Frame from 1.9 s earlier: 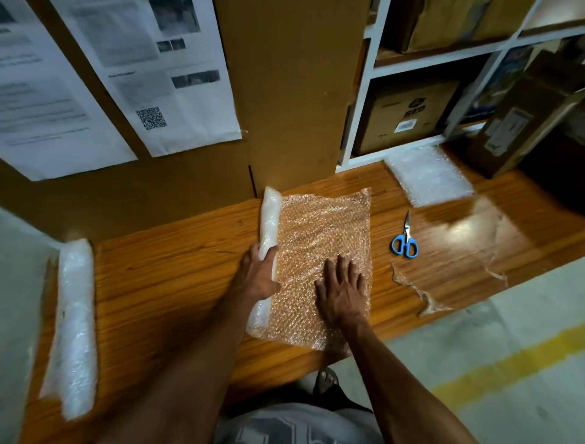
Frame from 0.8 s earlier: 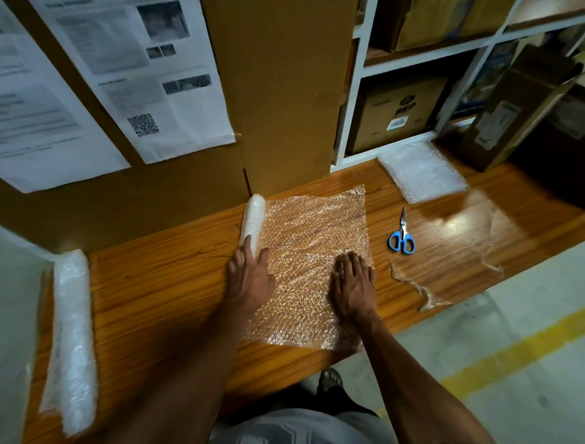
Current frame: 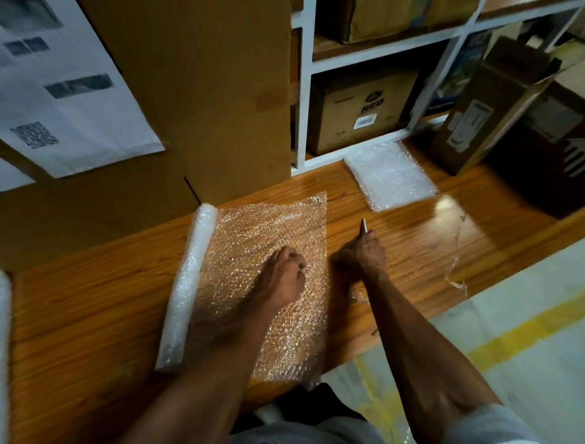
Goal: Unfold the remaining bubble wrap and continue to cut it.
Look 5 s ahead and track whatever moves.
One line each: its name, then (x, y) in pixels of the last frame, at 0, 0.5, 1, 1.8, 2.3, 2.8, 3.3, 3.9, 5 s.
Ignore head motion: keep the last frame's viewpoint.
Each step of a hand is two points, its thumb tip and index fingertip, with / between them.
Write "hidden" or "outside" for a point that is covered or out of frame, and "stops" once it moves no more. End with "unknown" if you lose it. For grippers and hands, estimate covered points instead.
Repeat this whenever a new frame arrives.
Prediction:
blue-handled scissors: (364, 233) (305, 261) (221, 340) (199, 387) outside outside outside outside (223, 438)
left hand: (301, 274)/(305, 267) (284, 253)/(292, 257) (228, 331)/(246, 329) (224, 391)/(228, 380) (199, 442)/(213, 439) outside outside (222, 434)/(228, 439) (236, 426)/(242, 434)
right hand: (354, 245)/(367, 242) (313, 237)/(294, 241) (235, 283)/(224, 288) (245, 355)/(248, 343) (251, 385)/(253, 367) (256, 374)/(255, 358) (259, 380)/(258, 352) (251, 369)/(273, 336) (248, 377)/(276, 338)

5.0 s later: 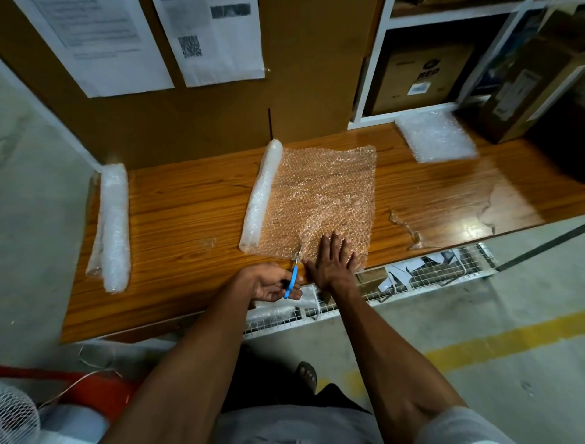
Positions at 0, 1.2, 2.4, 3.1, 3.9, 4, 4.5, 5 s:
blue-handled scissors: (294, 272) (304, 255) (313, 242) (310, 241) (317, 226) (317, 227) (317, 230) (321, 220)
left hand: (297, 281)/(300, 288) (317, 254)/(309, 268) (324, 236)/(318, 255) (320, 247)/(316, 253) (328, 224)/(324, 241) (327, 228)/(323, 240) (324, 232)/(323, 242) (335, 209)/(327, 235)
right hand: (305, 258)/(328, 238) (312, 249)/(319, 225) (318, 243)/(326, 220) (326, 235)/(334, 213) (330, 228)/(332, 209) (328, 229)/(332, 209) (330, 219)/(338, 198) (336, 220)/(340, 201)

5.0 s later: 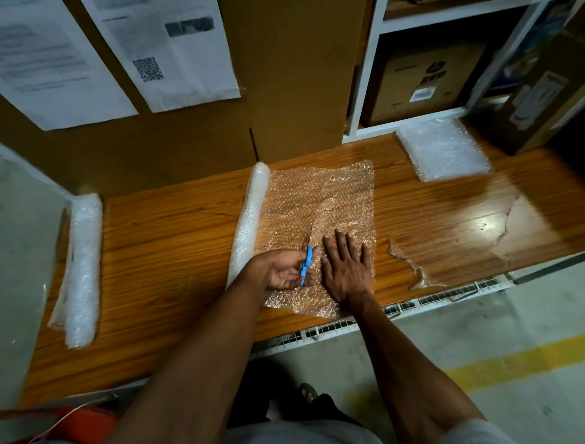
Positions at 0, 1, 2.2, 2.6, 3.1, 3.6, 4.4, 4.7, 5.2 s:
blue-handled scissors: (307, 260) (306, 249) (308, 240) (311, 234) (311, 228) (309, 228) (310, 224) (312, 219) (311, 215)
left hand: (321, 250)/(315, 276) (319, 242)/(314, 260) (317, 235)/(315, 254) (320, 227)/(318, 247) (322, 221)/(317, 244) (320, 220)/(315, 244) (320, 221)/(317, 239) (323, 212)/(320, 232) (319, 218)/(317, 229)
right hand: (325, 257)/(330, 234) (320, 258)/(329, 232) (321, 240)/(325, 213) (324, 234)/(332, 229) (321, 225)/(338, 202) (325, 211)/(334, 193) (319, 219)/(335, 193) (322, 218)/(336, 192) (332, 214)/(338, 193)

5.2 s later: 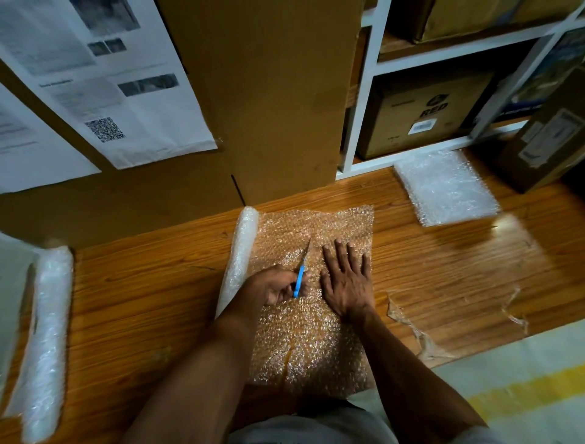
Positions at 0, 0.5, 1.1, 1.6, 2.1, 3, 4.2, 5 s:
blue-handled scissors: (301, 273) (305, 264) (307, 260) (310, 252) (311, 242) (310, 237) (275, 256) (278, 277)
left hand: (310, 278)/(308, 288) (315, 255)/(313, 278) (312, 264)/(313, 273) (319, 246)/(319, 262) (324, 235)/(320, 257) (321, 230)/(319, 252) (268, 264)/(262, 263) (279, 271)/(281, 270)
right hand: (325, 271)/(330, 245) (325, 272)/(330, 245) (324, 272)/(331, 245) (324, 271)/(331, 245) (324, 272)/(331, 245) (324, 272)/(331, 245) (325, 273)/(331, 249) (340, 293)/(346, 274)

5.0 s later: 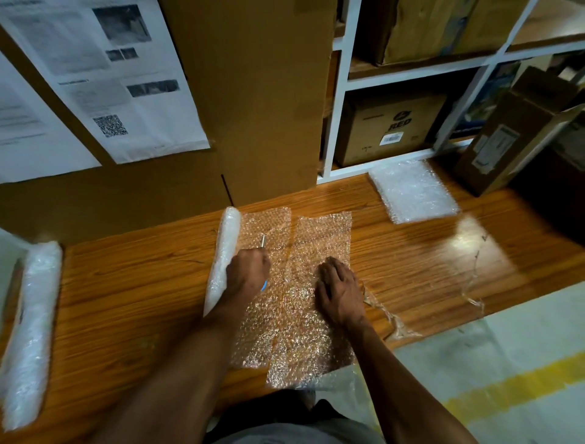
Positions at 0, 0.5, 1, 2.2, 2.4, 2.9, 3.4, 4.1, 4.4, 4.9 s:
rectangular bubble wrap piece: (314, 298) (315, 300) (318, 300) (306, 268) (309, 268) (330, 258) (389, 212) (420, 176) (418, 185) (416, 186)
left hand: (264, 260)/(265, 260) (292, 282)/(298, 277) (293, 278)/(299, 276) (291, 228)/(287, 227) (291, 231)/(285, 232) (308, 227)/(303, 228) (375, 189)/(348, 185) (406, 174)/(387, 162) (402, 175)/(391, 169) (408, 173)/(392, 157)
right hand: (320, 280)/(326, 263) (341, 290)/(337, 282) (350, 285)/(347, 276) (353, 223)/(346, 218) (349, 229)/(340, 228) (367, 227)/(360, 234) (411, 202)/(411, 199) (442, 168)/(442, 159) (438, 171)/(440, 163) (428, 179)/(424, 162)

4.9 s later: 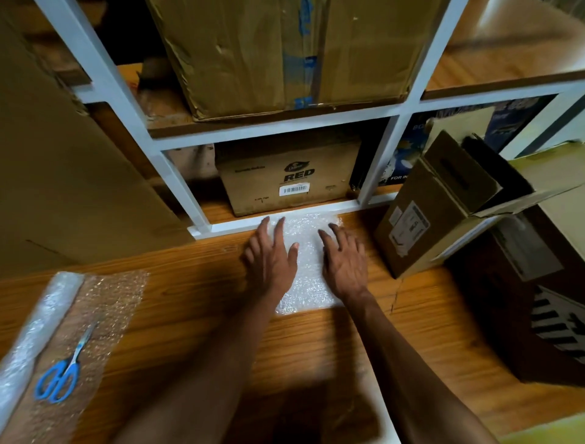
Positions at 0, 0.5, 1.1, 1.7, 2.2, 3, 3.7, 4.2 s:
blue-handled scissors: (65, 370) (65, 370) (65, 370) (65, 370) (63, 366) (7, 368) outside outside
bubble wrap roll with loose end: (27, 346) (27, 346) (27, 346) (27, 346) (27, 346) (7, 369) (5, 369) outside
left hand: (297, 244)/(280, 221) (293, 248)/(279, 228) (240, 294)/(236, 282) (75, 383)/(74, 372) (43, 388)/(36, 379) outside outside outside
right hand: (326, 253)/(325, 228) (334, 240)/(345, 225) (266, 303)/(267, 288) (109, 372)/(132, 358) (87, 387)/(106, 377) (81, 391)/(76, 390) (111, 391)/(110, 379) outside

